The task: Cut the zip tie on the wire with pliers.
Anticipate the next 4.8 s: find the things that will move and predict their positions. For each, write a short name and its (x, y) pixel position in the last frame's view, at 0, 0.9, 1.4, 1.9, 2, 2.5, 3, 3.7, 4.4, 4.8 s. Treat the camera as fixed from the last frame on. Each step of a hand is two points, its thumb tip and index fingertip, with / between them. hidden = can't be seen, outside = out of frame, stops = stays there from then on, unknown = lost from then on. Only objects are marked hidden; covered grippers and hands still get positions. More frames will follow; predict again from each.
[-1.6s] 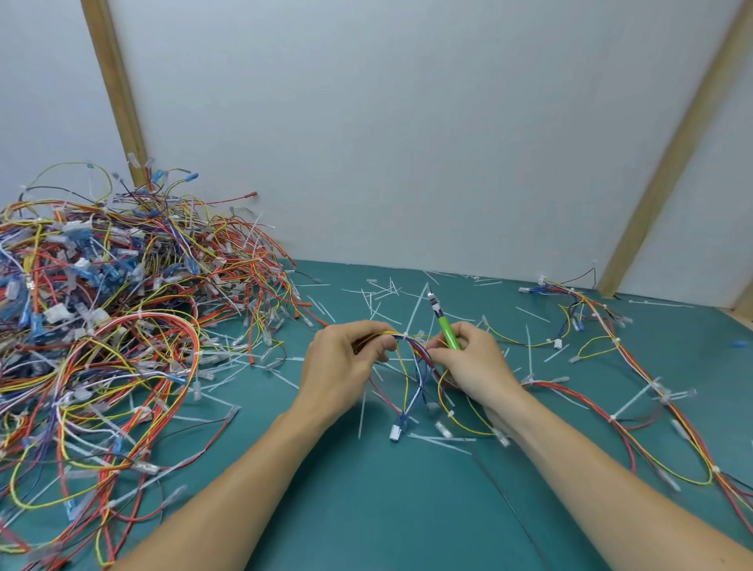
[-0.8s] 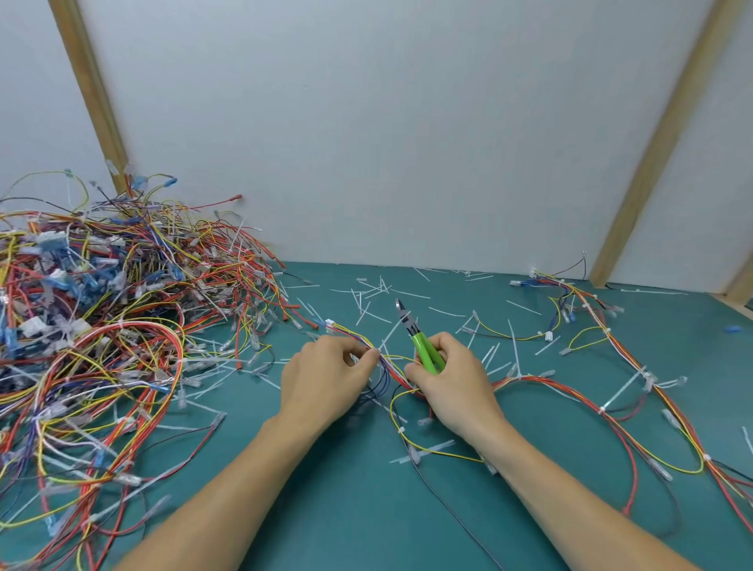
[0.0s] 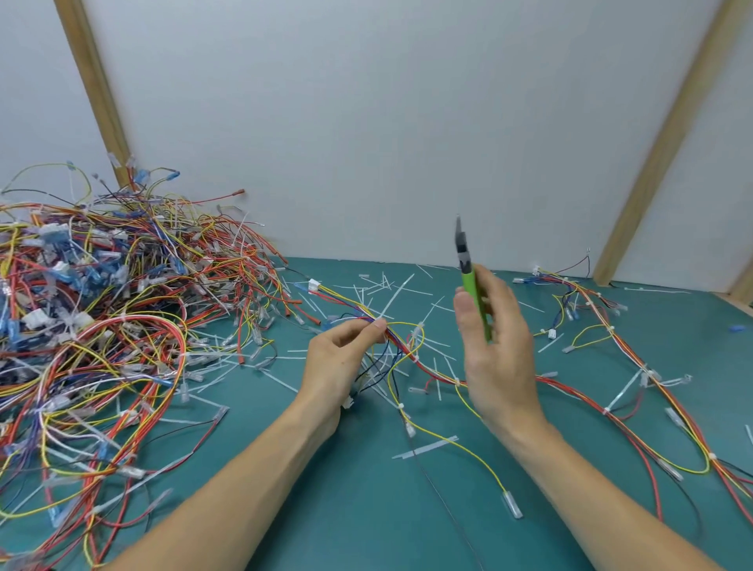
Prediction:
green-handled cutting pliers: (471, 283) (419, 350) stops
multicolored wire harness with zip ties: (406, 351) (398, 360) (398, 361) (396, 361) (396, 361) (395, 361) (397, 364) stops
left hand: (381, 321)/(387, 338) (370, 321)/(368, 330) (370, 321)/(365, 333) (366, 321)/(364, 331) (366, 321)/(365, 330) (372, 321)/(367, 331) (375, 324)/(370, 335) stops
right hand: (463, 293)/(457, 277) (424, 334)/(407, 354) (419, 338)/(405, 358) (416, 340)/(404, 361) (415, 339)/(403, 362) (417, 340)/(403, 361) (418, 342)/(405, 354) (417, 341)/(423, 382) (417, 342)/(427, 386) (416, 342)/(429, 388)

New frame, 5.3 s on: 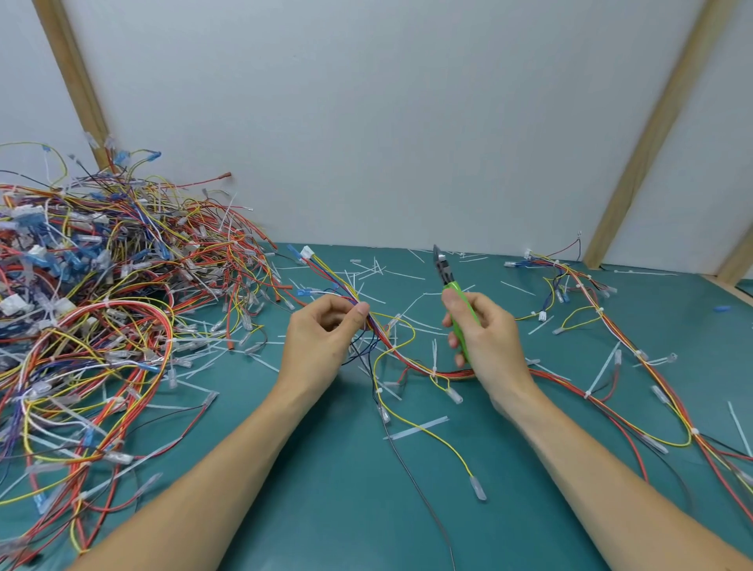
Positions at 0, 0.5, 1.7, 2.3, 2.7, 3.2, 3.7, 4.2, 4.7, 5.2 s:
green-handled cutting pliers: (455, 294) (431, 315) (421, 319) (436, 305) (422, 312) (419, 315) (426, 296) (413, 336) stops
multicolored wire harness with zip ties: (395, 353) (393, 355) (398, 334) (411, 318) (399, 322) (395, 325) (394, 332) (385, 346) stops
left hand: (365, 303)/(362, 319) (363, 306)/(360, 316) (351, 298)/(352, 315) (415, 328)/(405, 332) (382, 309)/(372, 319) (385, 309)/(391, 324) (353, 299)/(356, 309) (357, 301)/(356, 313) stops
right hand: (444, 294)/(442, 312) (425, 349)/(425, 322) (408, 347)/(417, 326) (414, 327)/(432, 308) (406, 329)/(422, 309) (401, 327)/(418, 310) (427, 302)/(421, 309) (418, 320)/(402, 349) (413, 325)/(404, 354) (412, 327)/(405, 357)

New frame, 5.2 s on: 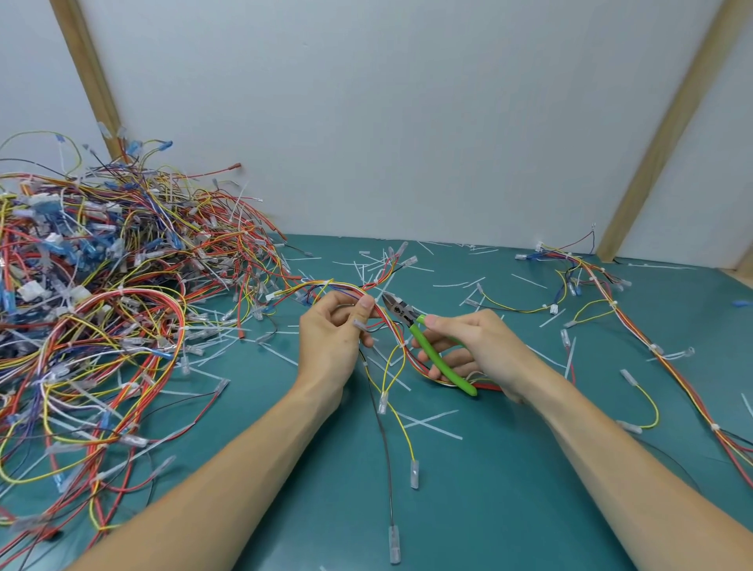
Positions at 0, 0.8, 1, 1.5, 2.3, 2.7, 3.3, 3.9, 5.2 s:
green-handled cutting pliers: (424, 331) (422, 331) (422, 331) (419, 324) (415, 322) (415, 322) (414, 322) (486, 277) (458, 308)
multicolored wire harness with zip ties: (399, 334) (401, 335) (401, 335) (404, 331) (406, 338) (406, 338) (407, 341) (411, 358) (409, 372)
left hand: (368, 294)/(366, 308) (370, 296)/(369, 309) (371, 296)/(369, 310) (369, 298)/(372, 309) (371, 301)/(372, 312) (371, 301)/(372, 312) (372, 301)/(373, 312) (386, 316)/(387, 327) (401, 320)/(393, 338)
right hand: (422, 318)/(414, 348) (419, 320)/(419, 346) (417, 321)/(419, 347) (422, 313)/(419, 339) (421, 317)/(418, 340) (419, 316)/(423, 344) (419, 315)/(424, 344) (443, 299)/(463, 287) (427, 306)/(426, 310)

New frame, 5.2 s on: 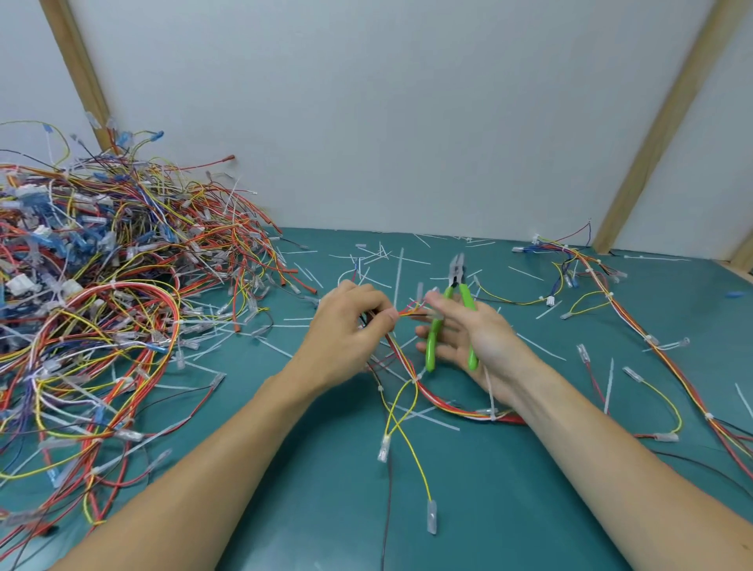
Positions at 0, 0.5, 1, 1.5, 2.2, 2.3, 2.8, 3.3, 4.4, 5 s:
green-handled cutting pliers: (455, 300) (431, 304) (468, 302) (461, 294) (415, 318) stops
multicolored wire harness with zip ties: (406, 364) (385, 379) (408, 355) (396, 360) (379, 359) (378, 359) (379, 361) (377, 362) (379, 372) (379, 375)
left hand: (398, 312)/(390, 331) (383, 330)/(375, 344) (402, 288)/(394, 318) (383, 294)/(390, 310) (368, 286)/(367, 303) (369, 287)/(369, 302) (373, 288)/(370, 306) (367, 288)/(368, 307) (378, 296)/(378, 319) (379, 297)/(379, 319)
right hand: (424, 298)/(423, 302) (405, 338)/(418, 322) (426, 305)/(442, 303) (450, 277)/(441, 294) (424, 298)/(404, 323) (420, 301)/(402, 323) (417, 303)/(401, 325) (415, 306)/(402, 331) (414, 305)/(407, 334) (414, 308)/(425, 345)

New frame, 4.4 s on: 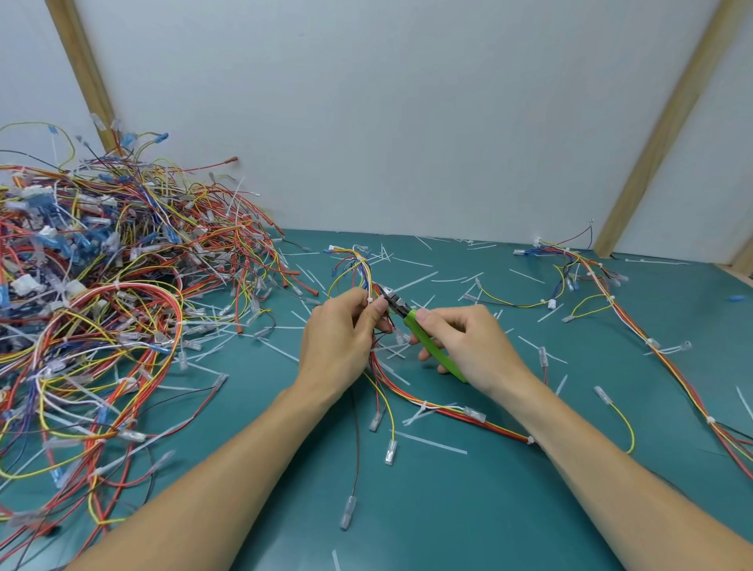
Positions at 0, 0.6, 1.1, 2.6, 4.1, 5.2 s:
green-handled cutting pliers: (416, 326) (415, 323) (414, 323) (427, 313) (413, 330) (453, 287)
left hand: (380, 298)/(380, 321) (381, 299)/(381, 321) (380, 299)/(382, 321) (375, 295)/(378, 320) (376, 295)/(366, 316) (376, 296)/(380, 316)
right hand: (417, 308)/(409, 336) (417, 310)/(427, 348) (416, 310)/(430, 347) (432, 299)/(422, 330) (415, 314)/(405, 337) (428, 290)/(428, 294)

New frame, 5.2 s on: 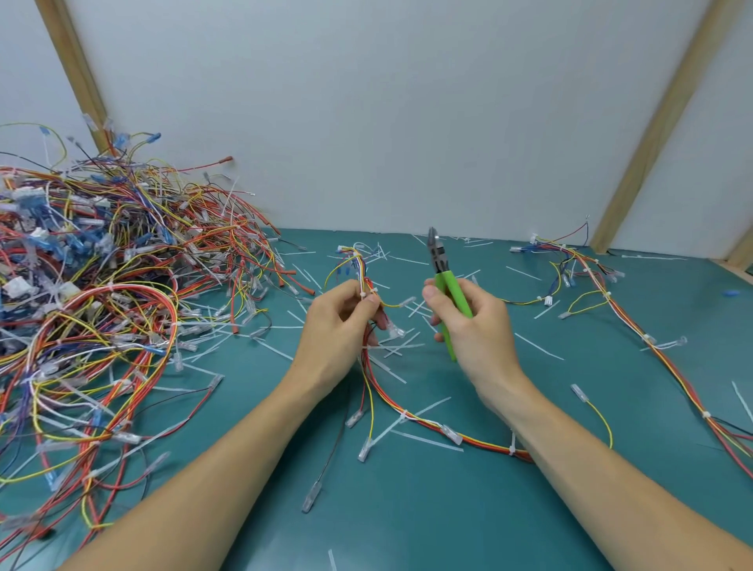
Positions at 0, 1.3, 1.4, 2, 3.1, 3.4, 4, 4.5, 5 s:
green-handled cutting pliers: (448, 285) (432, 299) (431, 298) (425, 303) (417, 326) stops
multicolored wire harness with zip ties: (374, 381) (410, 351) (410, 351) (412, 350) (402, 335) (400, 332) (402, 337) stops
left hand: (372, 295)/(376, 315) (368, 288)/(370, 294) (385, 294)/(386, 309) (397, 312)/(396, 323) (369, 289)/(369, 297) (370, 289)/(369, 298) (377, 294)/(373, 304) stops
right hand: (424, 288)/(423, 293) (404, 329)/(411, 312) (404, 328)/(412, 312) (404, 322)/(409, 312) (416, 311)/(403, 333) (417, 309)/(404, 331) (415, 311)/(404, 333) (415, 310)/(407, 344) (414, 311)/(410, 349)

